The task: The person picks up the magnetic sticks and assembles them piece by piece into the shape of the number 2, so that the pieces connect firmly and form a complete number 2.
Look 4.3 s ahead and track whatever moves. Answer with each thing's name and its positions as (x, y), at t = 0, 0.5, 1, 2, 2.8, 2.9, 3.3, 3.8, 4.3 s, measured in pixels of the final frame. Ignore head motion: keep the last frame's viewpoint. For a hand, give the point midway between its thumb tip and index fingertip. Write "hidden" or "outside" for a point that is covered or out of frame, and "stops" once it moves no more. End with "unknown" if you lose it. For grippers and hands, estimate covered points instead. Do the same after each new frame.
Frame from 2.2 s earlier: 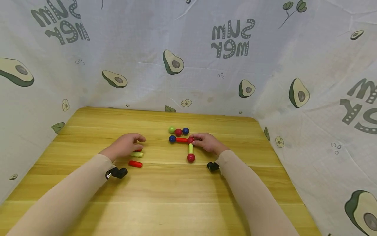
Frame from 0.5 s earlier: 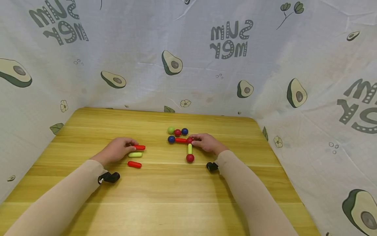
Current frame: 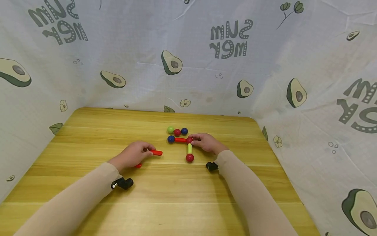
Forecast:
red magnetic stick: (156, 153) (167, 155) (175, 157) (180, 157) stops
left hand: (160, 153) (172, 156) (179, 157) (185, 158) (185, 159) unknown

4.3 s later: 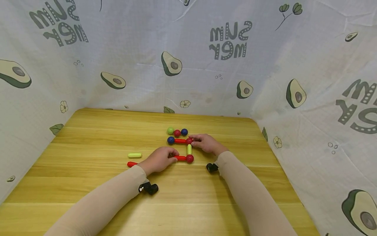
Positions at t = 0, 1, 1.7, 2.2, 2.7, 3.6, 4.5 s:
green magnetic ball: (170, 131) (170, 131) (171, 131) (162, 133) (154, 136) (162, 153) (164, 157)
left hand: (185, 160) (170, 133) (177, 131) (170, 132) (162, 136) (170, 153) (172, 157)
right hand: (197, 141) (196, 141) (198, 142) (198, 142) (201, 140) (196, 160) (196, 160)

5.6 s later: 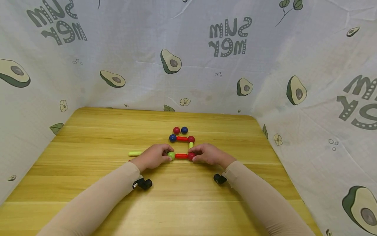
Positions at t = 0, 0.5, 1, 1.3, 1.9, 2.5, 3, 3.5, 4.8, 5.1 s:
yellow-green magnetic stick: (135, 153) (135, 153) (135, 153) (135, 153) (136, 153) (137, 153) (137, 152) (147, 147) (172, 163) (173, 163)
left hand: (179, 157) (179, 156) (179, 154) (179, 153) (164, 146) (143, 154) (143, 153) (154, 147) (179, 165) (180, 164)

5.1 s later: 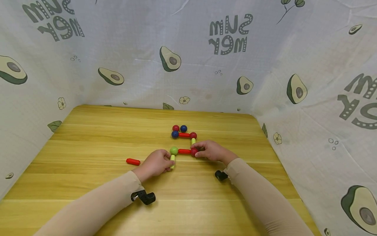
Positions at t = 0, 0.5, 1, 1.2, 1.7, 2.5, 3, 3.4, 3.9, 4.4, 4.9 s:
red magnetic ball: (176, 128) (176, 128) (176, 128) (176, 128) (176, 128) (176, 128) (176, 128) (176, 128) (176, 128) (175, 128) (166, 130)
left hand: (180, 163) (180, 161) (180, 161) (180, 161) (180, 161) (181, 161) (180, 160) (175, 137) (181, 127) (182, 129) (174, 129)

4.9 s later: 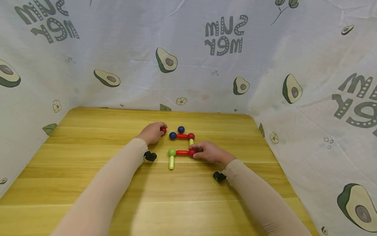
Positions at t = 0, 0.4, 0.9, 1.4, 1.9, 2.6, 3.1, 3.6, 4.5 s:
red magnetic ball: (163, 131) (156, 136) (151, 141) (150, 143) (151, 145) (159, 164) (166, 175) (169, 175) (170, 172)
left hand: (171, 130) (164, 136) (159, 141) (159, 143) (159, 145) (167, 165) (174, 177) (177, 177) (178, 175)
right hand: (197, 154) (198, 151) (187, 149) (179, 153) stops

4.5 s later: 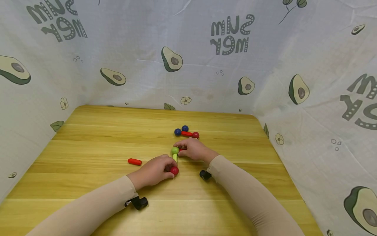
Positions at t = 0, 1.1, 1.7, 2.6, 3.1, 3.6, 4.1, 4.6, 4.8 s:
red magnetic stick: hidden (186, 152) (186, 151) (180, 151) (178, 151) (177, 150) (175, 150) stops
green magnetic ball: (175, 151) (175, 151) (175, 150) (169, 151) (168, 151) (166, 150) (164, 150) stops
yellow-green magnetic stick: (175, 160) (175, 160) (174, 160) (169, 160) (167, 160) (165, 159) (164, 159) stops
red magnetic ball: (174, 170) (173, 171) (172, 169) (169, 171) (167, 170) (165, 170) (163, 169) stops
red magnetic stick: (135, 161) (135, 161) (135, 161) (135, 161) (135, 161) (135, 162) (135, 160) (147, 157) (154, 158)
magnetic stick and ball assembly: (194, 137) (195, 139) (194, 139) (188, 139) (187, 138) (185, 138) (183, 137) stops
left hand: (182, 174) (181, 174) (180, 173) (176, 174) (165, 164) (143, 164) (143, 162) (153, 160) (161, 161)
right hand: (182, 151) (197, 152) (197, 153) (192, 153) (191, 153) (189, 153) (187, 152) stops

